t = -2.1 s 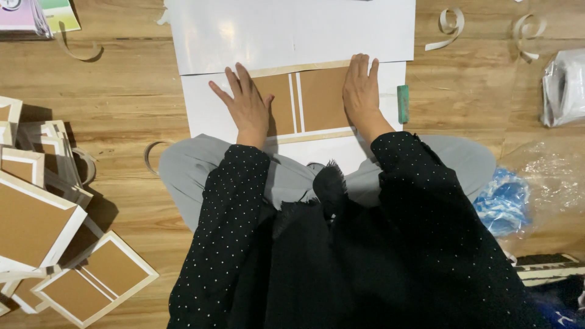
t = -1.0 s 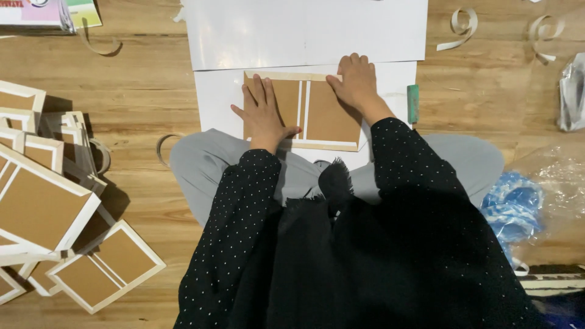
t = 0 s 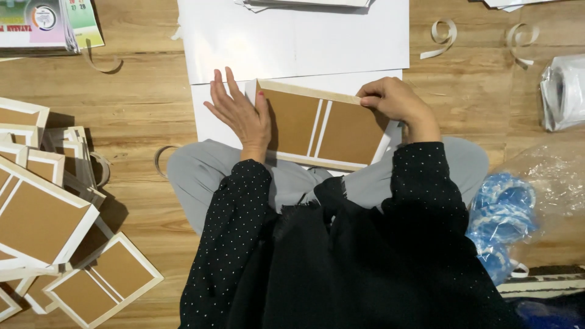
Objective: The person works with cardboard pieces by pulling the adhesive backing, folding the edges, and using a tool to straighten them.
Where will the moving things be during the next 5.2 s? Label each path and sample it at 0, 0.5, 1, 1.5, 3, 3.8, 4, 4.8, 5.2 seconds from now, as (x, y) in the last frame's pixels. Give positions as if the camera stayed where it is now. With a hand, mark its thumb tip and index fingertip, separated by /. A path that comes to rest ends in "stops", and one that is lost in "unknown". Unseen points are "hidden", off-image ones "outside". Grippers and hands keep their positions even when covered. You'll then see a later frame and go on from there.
brown cardboard cover with folded paper edges: (320, 128) (288, 86) (283, 94) (282, 94) (292, 95) (313, 73) stops
small green block tool: (401, 107) (401, 107) (364, 89) (310, 81) (392, 127) stops
left hand: (261, 91)/(227, 69) (284, 99)/(263, 71) (302, 135)/(302, 107) (303, 139)/(291, 93) (273, 112)/(256, 101) (302, 130)/(305, 127) (304, 139)/(302, 126) (274, 122)/(271, 119) (274, 122)/(271, 119)
right hand: (361, 102)/(356, 100) (346, 102)/(346, 101) (359, 96)/(366, 80) (317, 81)/(313, 81) (325, 119)/(329, 117) (325, 115)/(329, 109) (335, 130)/(336, 131) (292, 139)/(292, 137) (290, 130)/(292, 133)

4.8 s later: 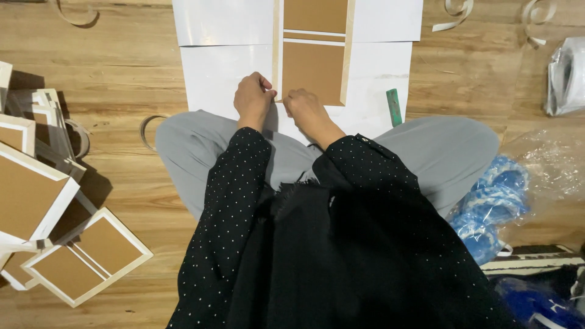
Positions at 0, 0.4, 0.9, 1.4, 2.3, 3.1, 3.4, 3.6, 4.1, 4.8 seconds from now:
white adhesive backing strip: hidden hidden (427, 19) (478, 53) stops
left hand: (272, 93)/(268, 90) (272, 93)/(268, 89) (270, 93)/(267, 89) (296, 115)/(298, 80) (298, 97)/(298, 96) (304, 97)/(285, 64) (287, 93)/(258, 62) (291, 88)/(258, 62) (302, 96)/(265, 63) (289, 92)/(277, 80)
right hand: (290, 112)/(290, 110) (288, 103)/(290, 106) (443, 29)/(441, 32) (348, 83)/(347, 87) (320, 104)/(323, 89) (319, 100)/(340, 73) (333, 99)/(356, 79) (326, 95)/(354, 80) (314, 99)/(349, 73) (339, 94)/(351, 88)

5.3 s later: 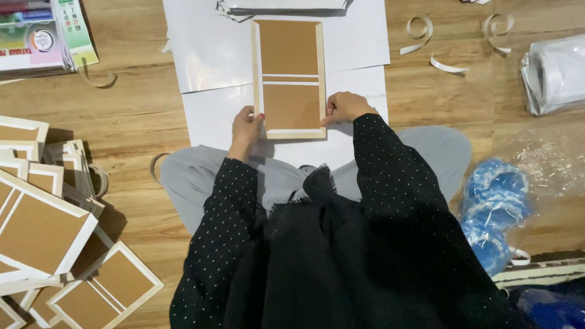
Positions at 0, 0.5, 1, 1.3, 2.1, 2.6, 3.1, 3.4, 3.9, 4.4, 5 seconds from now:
brown cardboard cover with folded paper edges: (290, 80) (277, 70) (252, 64) (252, 65) (274, 64) (275, 67) (275, 65) (274, 69) (274, 63) (275, 67) (272, 63)
left hand: (260, 115)/(259, 113) (217, 44)/(224, 31) (269, 112)/(269, 114) (266, 118)/(263, 116) (275, 116)/(275, 117) (276, 116)/(276, 116) (274, 118)/(274, 117) (276, 120)/(276, 120) (272, 117)/(274, 118) (273, 119)/(275, 120) (268, 112)/(264, 123)
right hand: (323, 121)/(332, 113) (343, 58)/(342, 49) (298, 107)/(306, 107) (285, 122)/(286, 115) (284, 133)/(286, 131) (285, 134)/(285, 131) (281, 132)/(286, 131) (283, 134)/(284, 132) (280, 131)/(285, 129) (279, 131)/(281, 131) (304, 97)/(305, 97)

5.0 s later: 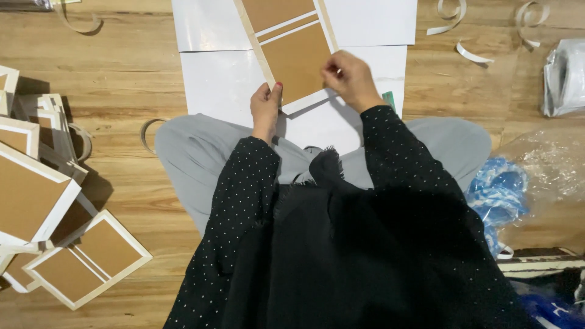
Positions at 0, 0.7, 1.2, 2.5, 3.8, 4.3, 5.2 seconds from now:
brown cardboard cover with folded paper edges: (288, 28) (291, 31) (289, 29) (289, 31) (303, 30) stops
left hand: (278, 84)/(272, 96) (278, 90)/(280, 94) (275, 86)/(276, 96) (278, 88)/(280, 90) (313, 111)/(311, 73) (299, 92)/(302, 87) (303, 97)/(296, 78)
right hand: (322, 73)/(324, 73) (291, 109)/(291, 105) (295, 103)/(297, 101) (287, 110)/(291, 109) (353, 66)/(357, 55) (318, 100)/(322, 85) (310, 98)/(323, 81)

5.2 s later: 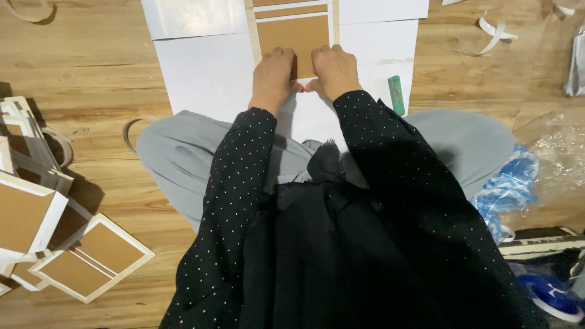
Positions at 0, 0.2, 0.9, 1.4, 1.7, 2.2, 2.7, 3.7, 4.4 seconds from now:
brown cardboard cover with folded paper edges: (292, 13) (290, 16) (292, 17) (297, 42) (297, 44) (299, 44) (307, 54) (267, 66) (244, 40)
small green block tool: (396, 95) (396, 95) (385, 79) (376, 67) (277, 92) (349, 80) (353, 75) (363, 63) (311, 44)
left hand: (298, 89)/(289, 69) (299, 89)/(276, 55) (271, 87)/(232, 23) (276, 92)/(263, 60) (269, 93)/(261, 61) (267, 95)/(261, 60) (264, 83)/(265, 59) (218, 21)/outside (269, 78)/(277, 30)
right hand: (305, 89)/(319, 71) (305, 88)/(325, 59) (346, 80)/(353, 67) (374, 80)/(383, 60) (282, 99)/(283, 86) (349, 85)/(356, 73) (282, 111)/(275, 95) (362, 70)/(360, 56) (327, 49)/(321, 44)

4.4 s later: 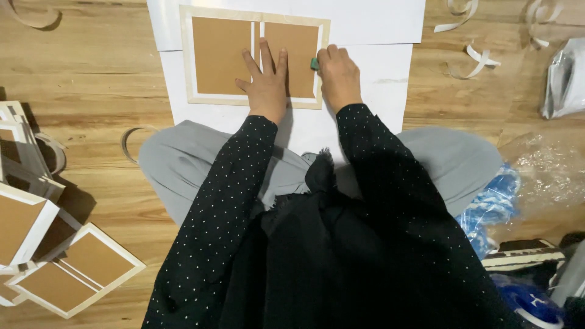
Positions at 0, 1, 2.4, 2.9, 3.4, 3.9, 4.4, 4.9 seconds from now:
brown cardboard cover with folded paper edges: (257, 60) (258, 88) (255, 99) (255, 99) (255, 99) (259, 66) (260, 60) (83, 48)
small green block tool: (315, 64) (316, 109) hidden (352, 149) stops
left hand: (271, 93)/(282, 48) (284, 106)/(279, 52) outside outside (414, 304)/(419, 301) (189, 75)/(173, 68) (206, 65)/(204, 64) (28, 118)/(13, 111)
right hand: (328, 69)/(324, 65) (327, 110)/(322, 105) outside unknown

